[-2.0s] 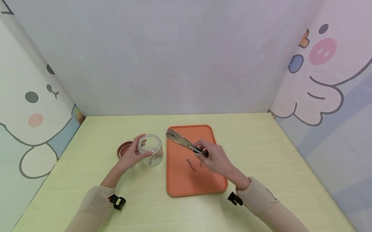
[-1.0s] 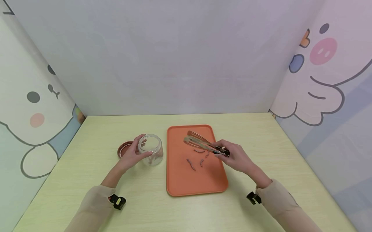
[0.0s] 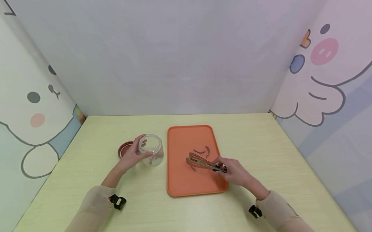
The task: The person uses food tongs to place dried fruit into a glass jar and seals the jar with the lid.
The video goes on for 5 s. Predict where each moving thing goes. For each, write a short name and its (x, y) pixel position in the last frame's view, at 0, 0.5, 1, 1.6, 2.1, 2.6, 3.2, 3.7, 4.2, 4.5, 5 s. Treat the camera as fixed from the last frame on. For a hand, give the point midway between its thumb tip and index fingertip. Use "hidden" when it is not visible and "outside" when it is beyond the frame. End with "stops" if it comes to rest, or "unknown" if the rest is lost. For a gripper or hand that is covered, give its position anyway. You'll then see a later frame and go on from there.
metal food tongs: (208, 165) (207, 166) (207, 166) (208, 162) (208, 150) (203, 142) (192, 142) (182, 144) (174, 144) (172, 145) (177, 142)
long straight dried fruit strip: (192, 166) hidden hidden (189, 158) (189, 144) (183, 137) (171, 136) (160, 139) (152, 140) (149, 142) hidden
right hand: (215, 171) (214, 173) (215, 173) (216, 169) (216, 157) (211, 150) (200, 149) (190, 150) (181, 150) (179, 151) (184, 149)

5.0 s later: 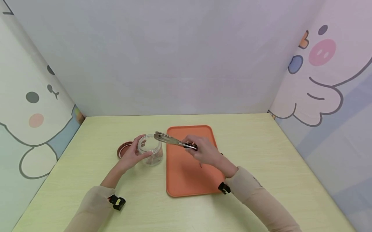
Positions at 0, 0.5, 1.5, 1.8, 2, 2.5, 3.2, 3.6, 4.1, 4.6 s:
metal food tongs: (177, 142) (188, 143) (212, 148) (214, 151) (213, 152) (212, 154) (211, 155) (211, 153) (210, 147) (206, 141)
right hand: (183, 149) (194, 149) (220, 155) (222, 157) (221, 158) (219, 159) (219, 160) (219, 158) (218, 153) (214, 147)

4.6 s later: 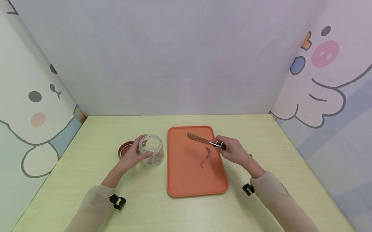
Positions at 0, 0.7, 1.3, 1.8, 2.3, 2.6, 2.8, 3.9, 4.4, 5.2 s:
metal food tongs: (208, 142) (193, 139) (179, 142) (169, 143) (164, 145) (166, 143) (169, 142) (203, 134) (213, 141) (220, 152)
right hand: (215, 148) (201, 145) (187, 148) (176, 148) (171, 150) (173, 149) (176, 148) (210, 141) (220, 147) (227, 160)

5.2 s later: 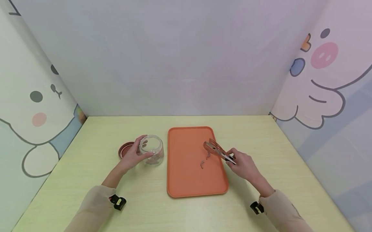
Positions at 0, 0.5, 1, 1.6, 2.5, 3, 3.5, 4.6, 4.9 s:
metal food tongs: (221, 153) (220, 156) (219, 157) (219, 155) (210, 142) (199, 139) (187, 136) (170, 138) (168, 140)
crooked dried fruit strip: (209, 155) (209, 155) (208, 156) (206, 154) (197, 139) (187, 138) (175, 136) (159, 139) (155, 141)
right hand: (228, 161) (227, 163) (225, 164) (225, 162) (216, 149) (206, 147) (195, 143) (178, 145) (175, 147)

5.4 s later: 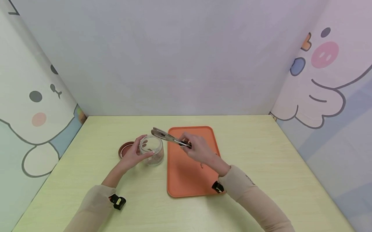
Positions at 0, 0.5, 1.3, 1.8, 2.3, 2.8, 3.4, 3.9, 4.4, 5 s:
metal food tongs: (173, 139) (187, 138) (210, 147) (222, 158) (224, 159) (222, 161) (221, 163) (219, 159) (217, 151) (210, 142)
short dried fruit strip: (202, 166) (202, 166) (202, 166) (202, 166) (202, 166) (202, 166) (200, 163) (197, 159) (195, 149) (186, 138)
right hand: (179, 146) (193, 146) (218, 154) (230, 163) (233, 164) (230, 165) (230, 167) (228, 164) (226, 157) (218, 148)

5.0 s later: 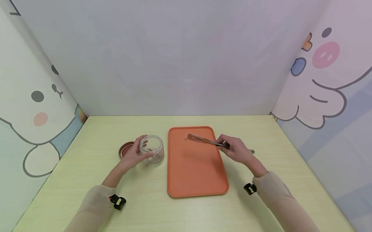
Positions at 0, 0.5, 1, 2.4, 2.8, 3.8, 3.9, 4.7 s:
metal food tongs: (210, 142) (201, 135) (190, 136) (176, 141) (184, 135) (212, 134) (213, 135) (230, 138)
short dried fruit strip: (187, 139) (177, 132) (166, 135) hidden hidden hidden hidden hidden
right hand: (218, 148) (209, 141) (198, 142) (183, 147) (191, 143) (212, 140) (214, 140) (230, 141)

